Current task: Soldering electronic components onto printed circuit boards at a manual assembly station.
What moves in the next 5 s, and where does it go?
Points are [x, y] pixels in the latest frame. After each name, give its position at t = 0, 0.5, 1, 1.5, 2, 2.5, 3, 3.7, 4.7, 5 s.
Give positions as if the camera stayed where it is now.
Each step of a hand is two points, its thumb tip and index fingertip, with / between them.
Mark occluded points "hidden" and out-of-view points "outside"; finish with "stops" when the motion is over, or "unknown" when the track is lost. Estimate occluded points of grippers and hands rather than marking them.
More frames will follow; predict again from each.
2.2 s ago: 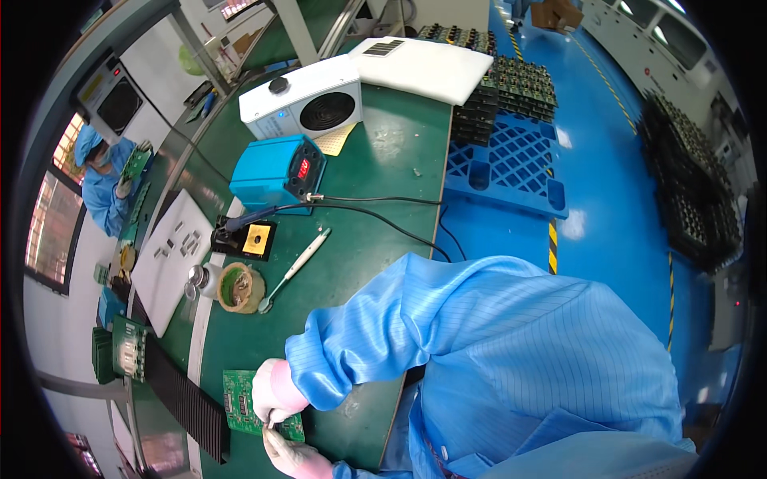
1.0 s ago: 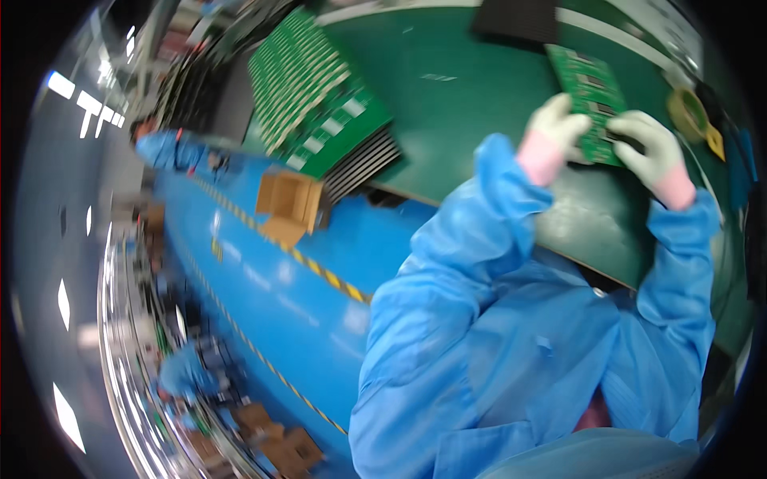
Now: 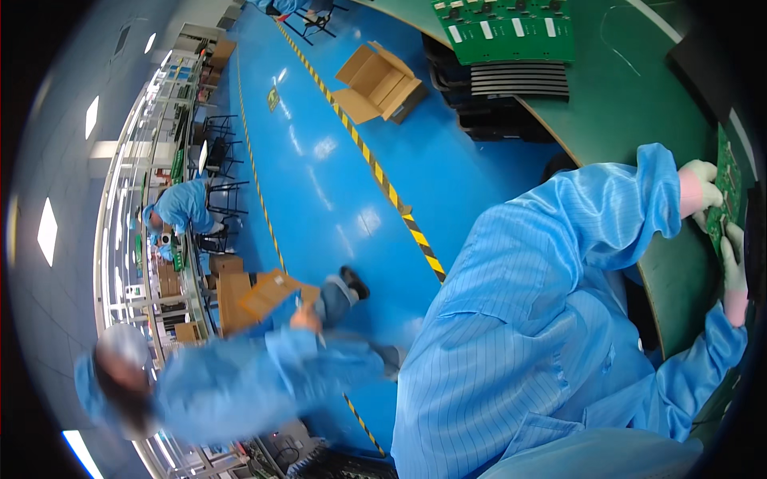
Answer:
left hand: [709, 202]/[718, 196] [710, 206]/[716, 198] [711, 218]/[715, 198] [711, 223]/[720, 200] [708, 219]/[719, 197] [711, 224]/[723, 199] [708, 221]/[719, 199] [705, 213]/[709, 208] [710, 195]/[714, 205] [710, 195]/[714, 205]

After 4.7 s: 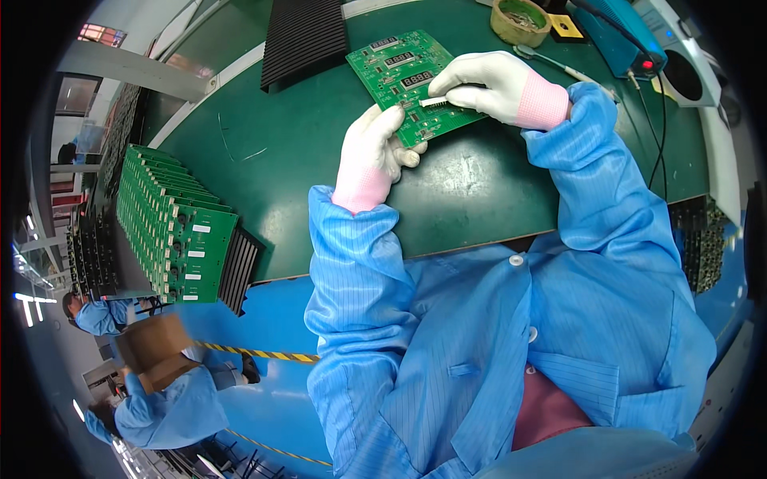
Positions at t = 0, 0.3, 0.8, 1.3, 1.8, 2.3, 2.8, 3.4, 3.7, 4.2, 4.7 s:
four-digit LED display module: [436, 101] [435, 102] [437, 104] [435, 105] [434, 106] [433, 107] [433, 107] [420, 109] stops
metal tweezers: hidden hidden hidden hidden hidden hidden hidden [498, 99] [507, 85] [490, 109] [464, 106]
left hand: [393, 111]/[411, 103] [393, 112]/[411, 102] [394, 111]/[413, 101] [391, 110]/[412, 101] [390, 109]/[410, 100] [391, 109]/[410, 102] [420, 107]/[426, 116] [408, 102]/[411, 108] stops
right hand: [458, 97]/[439, 91] [456, 96]/[436, 93] [454, 103]/[437, 96] [451, 102]/[439, 97] [451, 106]/[439, 101] [452, 108]/[437, 101] [453, 109]/[438, 95] [519, 105]/[509, 88] [530, 104]/[514, 84] [497, 109]/[474, 98] [469, 104]/[452, 93]

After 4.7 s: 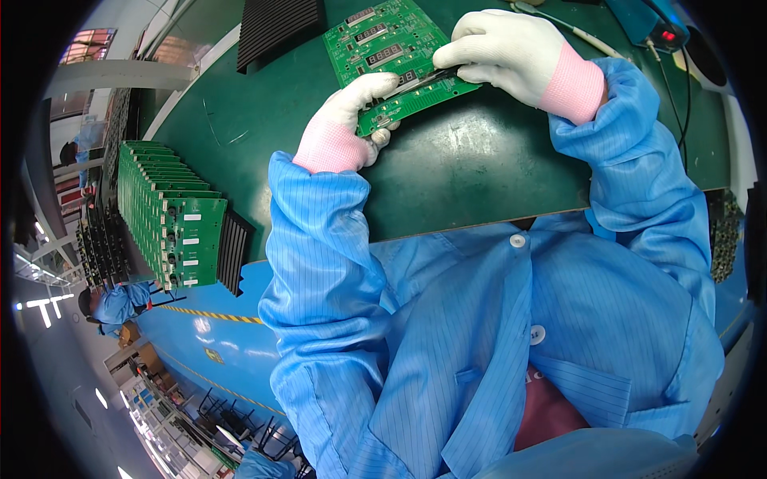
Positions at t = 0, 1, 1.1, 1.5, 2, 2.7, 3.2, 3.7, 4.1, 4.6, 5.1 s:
four-digit LED display module: [401, 81] [404, 87] [404, 86] [402, 86] [400, 85] [398, 87] [403, 84] [402, 80] [413, 62] stops
metal tweezers: [446, 73] [446, 77] [451, 75] [471, 68] [491, 58] [518, 47] [518, 47] [509, 44] [491, 122] [475, 129] [463, 124]

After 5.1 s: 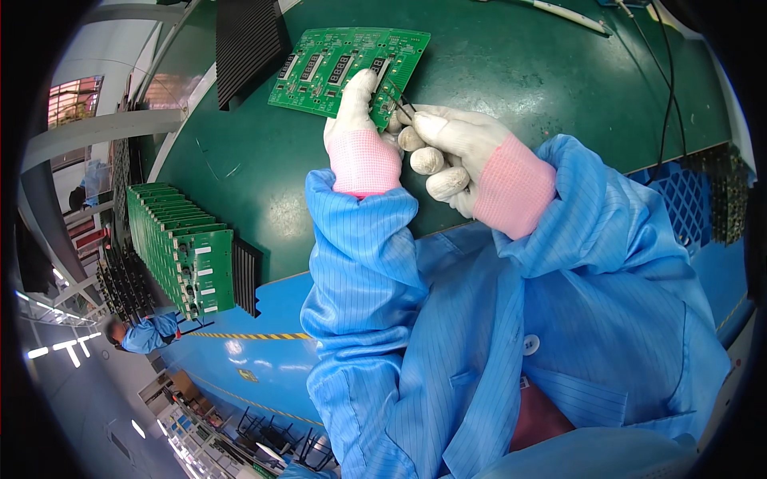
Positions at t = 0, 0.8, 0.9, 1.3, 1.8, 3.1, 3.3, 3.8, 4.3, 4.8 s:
green circuit board panel: [351, 73] [347, 77] [349, 75] [342, 84] [343, 86] [339, 89] [343, 86] stops
four-digit LED display module: [375, 72] [368, 78] [367, 81] [358, 101] [361, 102] [357, 101] [363, 98] stops
metal tweezers: [424, 129] [467, 49] [491, 23] [485, 23] [485, 23] [485, 23] [485, 23] [487, 21] [486, 35] [410, 134]
left hand: [359, 78]/[365, 78] [347, 83]/[351, 86] [344, 86]/[351, 89] [338, 101]/[356, 101] [343, 100]/[358, 103] [336, 97]/[353, 107] [345, 97]/[359, 105] [348, 98]/[355, 104] stops
right hand: [414, 117]/[395, 121] [475, 68]/[462, 50] [481, 52]/[473, 21] [395, 88]/[350, 79] [407, 87]/[362, 81] [394, 109]/[357, 80] [408, 88]/[370, 77] [492, 28]/[494, 16] [503, 42]/[486, 22] [429, 135]/[408, 123]

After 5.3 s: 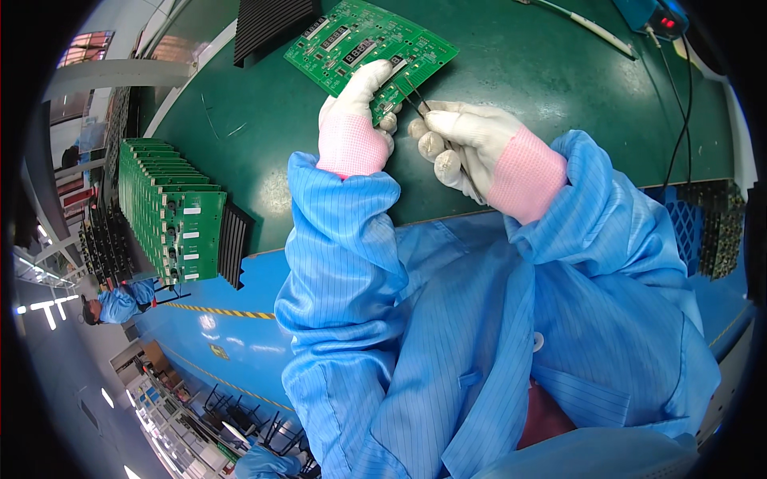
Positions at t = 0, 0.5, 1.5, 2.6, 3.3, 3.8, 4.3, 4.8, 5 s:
four-digit LED display module: [391, 67] [391, 66] [393, 63] [392, 66] [394, 67] [392, 66] [402, 68] [412, 70] [408, 73]
metal tweezers: [436, 128] [433, 130] [429, 132] [433, 134] [436, 130] [436, 130] [457, 116] [483, 72] [492, 58]
left hand: [375, 64]/[372, 72] [374, 63]/[371, 71] [381, 62]/[375, 69] [378, 63]/[369, 70] [379, 61]/[374, 70] [377, 62]/[374, 70] [415, 64]/[410, 59] [400, 68]/[396, 61] [417, 125]/[411, 72]
right hand: [431, 119]/[418, 120] [427, 115]/[415, 117] [422, 119]/[410, 109] [429, 116]/[415, 109] [427, 114]/[420, 106] [434, 116]/[419, 108] [461, 110]/[433, 101] [498, 43]/outside [449, 77]/[401, 53]

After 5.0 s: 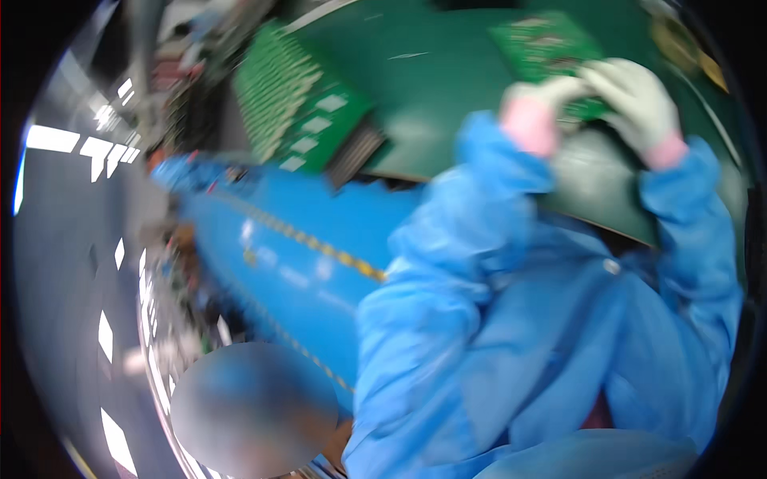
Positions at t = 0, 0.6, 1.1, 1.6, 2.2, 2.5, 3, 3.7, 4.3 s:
green circuit board panel: [554, 62] [558, 67] [568, 72] [581, 72] [598, 165] [611, 176] [578, 257] [578, 238] [590, 187]
four-digit LED display module: [582, 89] [569, 93] [575, 108] [584, 120] [652, 138] [665, 180] [630, 264] [629, 244] hidden
metal tweezers: [640, 115] [666, 97] stops
left hand: [572, 132]/[588, 89] [562, 87]/[562, 89] [563, 86]/[568, 96] [549, 88]/[560, 89] [524, 115]/[524, 101] [529, 217]/[507, 162] [485, 286]/[486, 259] [494, 248]/[500, 212] [557, 235]/[565, 187]
right hand: [608, 108]/[585, 70] [597, 108]/[581, 77] [613, 86]/[606, 55] [631, 102]/[617, 75] [672, 179]/[656, 140] [666, 222]/[672, 181] [609, 309]/[623, 301] [627, 263]/[632, 258] [640, 194]/[661, 165]

